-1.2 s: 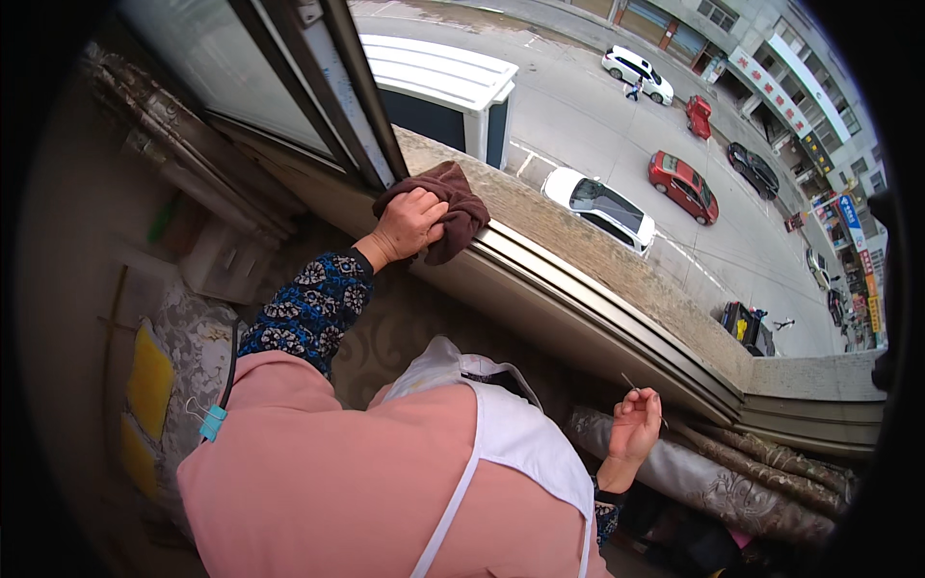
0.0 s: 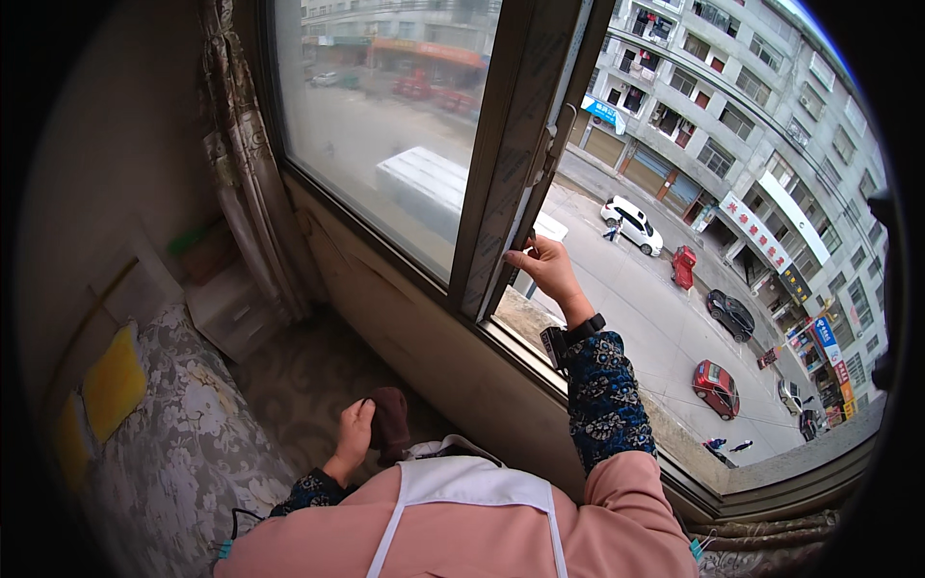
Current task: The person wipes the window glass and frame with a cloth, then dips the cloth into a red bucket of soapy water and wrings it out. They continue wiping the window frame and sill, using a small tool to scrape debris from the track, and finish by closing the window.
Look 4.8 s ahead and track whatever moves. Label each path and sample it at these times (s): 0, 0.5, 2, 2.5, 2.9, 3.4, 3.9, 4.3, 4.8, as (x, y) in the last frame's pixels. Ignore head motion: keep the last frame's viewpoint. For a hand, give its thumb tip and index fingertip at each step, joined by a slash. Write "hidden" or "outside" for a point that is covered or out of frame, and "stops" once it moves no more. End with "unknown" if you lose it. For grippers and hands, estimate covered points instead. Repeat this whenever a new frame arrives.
brown cloth: (390, 419) (393, 409) (444, 397) (452, 398) (460, 402) (463, 403) (456, 419) hidden hidden
small thin metal scraping tool: (526, 249) (547, 261) (735, 442) hidden hidden hidden (564, 475) (528, 451) hidden
sliding window pane with dark frame: (412, 130) (442, 128) (699, 268) (705, 271) (701, 270) (726, 258) (753, 217) stops
left hand: (370, 401)/(379, 407) (378, 389)/(385, 396) (434, 378)/(433, 390) (441, 379)/(440, 391) (453, 384)/(454, 395) (462, 397)/(461, 396) (458, 436)/(449, 405) (475, 443)/(472, 436) (513, 458)/(511, 439)
right hand: (504, 254)/(517, 257) (524, 266)/(526, 260) (737, 437)/(729, 449) (758, 460)/(750, 469) (767, 473)/(758, 481) (770, 478)/(761, 483) (578, 465)/(569, 467) (515, 457)/(511, 449) (497, 490)/(494, 481)

